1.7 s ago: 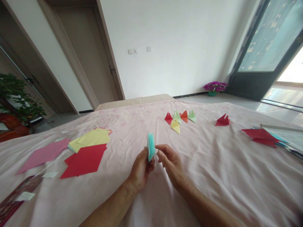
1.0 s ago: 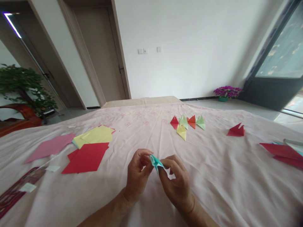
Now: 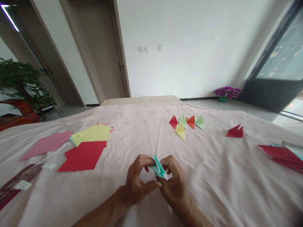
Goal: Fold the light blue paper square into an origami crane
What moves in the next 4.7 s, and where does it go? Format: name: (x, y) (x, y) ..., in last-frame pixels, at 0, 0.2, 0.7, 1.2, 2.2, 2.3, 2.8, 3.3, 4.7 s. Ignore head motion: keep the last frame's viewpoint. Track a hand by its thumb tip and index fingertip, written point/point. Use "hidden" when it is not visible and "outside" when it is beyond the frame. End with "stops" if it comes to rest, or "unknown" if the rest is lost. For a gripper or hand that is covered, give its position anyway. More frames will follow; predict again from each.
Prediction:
light blue folded origami paper: (159, 168) (156, 167) (156, 159) (153, 165) (155, 162) (155, 160) (157, 157) (160, 155) (158, 164)
left hand: (159, 182)/(155, 166) (156, 174)/(154, 163) (150, 163)/(152, 162) (151, 165)/(152, 163) (153, 163)/(153, 164) (153, 164)/(153, 164) (153, 162)/(152, 166) (158, 166)/(154, 165) (154, 160)/(153, 168)
right hand: (160, 169)/(160, 170) (159, 171)/(159, 170) (158, 168)/(158, 160) (160, 167)/(157, 169) (158, 166)/(158, 161) (159, 165)/(159, 163) (158, 164)/(161, 168) (161, 158)/(159, 162) (162, 154)/(162, 162)

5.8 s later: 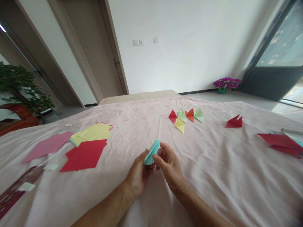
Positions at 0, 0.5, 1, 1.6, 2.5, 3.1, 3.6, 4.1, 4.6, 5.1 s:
light blue folded origami paper: (152, 153) (153, 153) (153, 157) (154, 153) (157, 160) (153, 151) stops
left hand: (148, 149)/(153, 155) (147, 149)/(153, 152) (145, 151)/(145, 160) (152, 154)/(151, 155) (152, 151)/(152, 159) (151, 143)/(151, 142) (148, 145)/(150, 145) (149, 149)/(152, 146) (148, 145)/(152, 145) (149, 146)/(151, 144)
right hand: (153, 155)/(155, 144) (156, 158)/(157, 144) (156, 159)/(155, 147) (161, 149)/(159, 153) (157, 149)/(159, 154) (157, 147)/(155, 147) (158, 149)/(150, 146) (156, 145)/(151, 145) (156, 144)/(152, 144) (156, 143)/(154, 146)

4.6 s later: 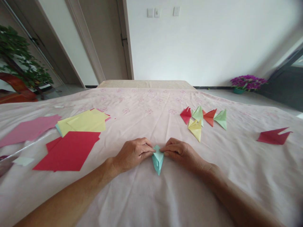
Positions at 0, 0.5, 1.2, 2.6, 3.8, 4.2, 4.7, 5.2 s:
left hand: (153, 154)/(158, 152) (154, 154)/(157, 151) (154, 151)/(152, 151) (158, 157)/(159, 143) (159, 164)/(164, 150) (158, 170)/(163, 144) (164, 174)/(162, 144) (162, 175)/(160, 143)
right hand: (165, 153)/(158, 151) (164, 151)/(161, 154) (164, 150)/(165, 152) (161, 152)/(160, 149) (164, 164)/(162, 170) (163, 155)/(163, 150) (163, 161)/(164, 149) (161, 156)/(165, 153)

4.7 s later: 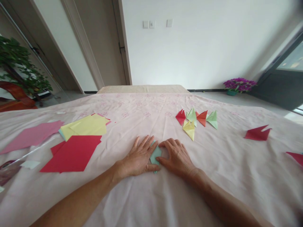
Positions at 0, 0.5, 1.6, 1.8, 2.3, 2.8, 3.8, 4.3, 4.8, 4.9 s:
light blue folded origami paper: (156, 156) (155, 156) (151, 152) stops
left hand: (161, 170)/(159, 144) (159, 172)/(157, 143) (152, 148)/(151, 139) (150, 148)/(147, 134) (144, 157)/(150, 149) (146, 152)/(149, 151) (146, 148)/(143, 149) (146, 149)/(144, 149) (146, 151)/(146, 151) (146, 150)/(146, 151)
right hand: (160, 159)/(161, 148) (158, 154)/(162, 152) (168, 150)/(158, 147) (162, 153)/(153, 152) (155, 153)/(149, 152) (155, 152)/(150, 151) (155, 148)/(156, 150) (154, 148)/(156, 149) (155, 150)/(155, 151) (154, 150)/(155, 151)

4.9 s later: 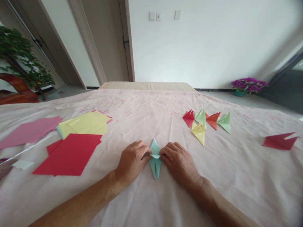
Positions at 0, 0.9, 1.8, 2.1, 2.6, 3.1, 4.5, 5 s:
left hand: (151, 155)/(151, 156) (152, 153)/(150, 153) (155, 156)/(154, 150) (152, 156)/(156, 148) (155, 158)/(158, 150) (153, 158)/(160, 152) (154, 159)/(162, 153) (154, 158)/(162, 154)
right hand: (160, 155)/(160, 157) (159, 153)/(160, 155) (157, 157)/(159, 158) (158, 157)/(157, 158) (159, 157)/(157, 160) (161, 136)/(160, 140) (156, 140)/(159, 140) (157, 136)/(160, 137)

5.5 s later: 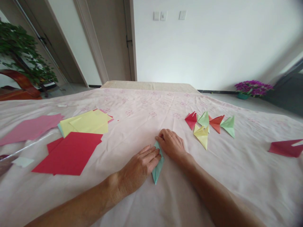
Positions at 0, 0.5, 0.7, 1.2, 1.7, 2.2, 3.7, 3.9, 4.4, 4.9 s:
left hand: (155, 162)/(164, 158) (158, 178)/(165, 160) (158, 183)/(165, 162) (153, 204)/(163, 175) (152, 186)/(160, 172) (155, 188)/(160, 172) (154, 197)/(159, 178) (158, 181)/(156, 177) (156, 157)/(156, 147) (163, 153)/(158, 152)
right hand: (158, 137)/(161, 138) (158, 137)/(161, 137) (161, 134)/(162, 136) (159, 148)/(160, 142) (160, 148)/(160, 142) (162, 159)/(162, 144) (167, 161)/(160, 144) (169, 155)/(164, 141) (167, 157)/(166, 149) (170, 155)/(169, 147)

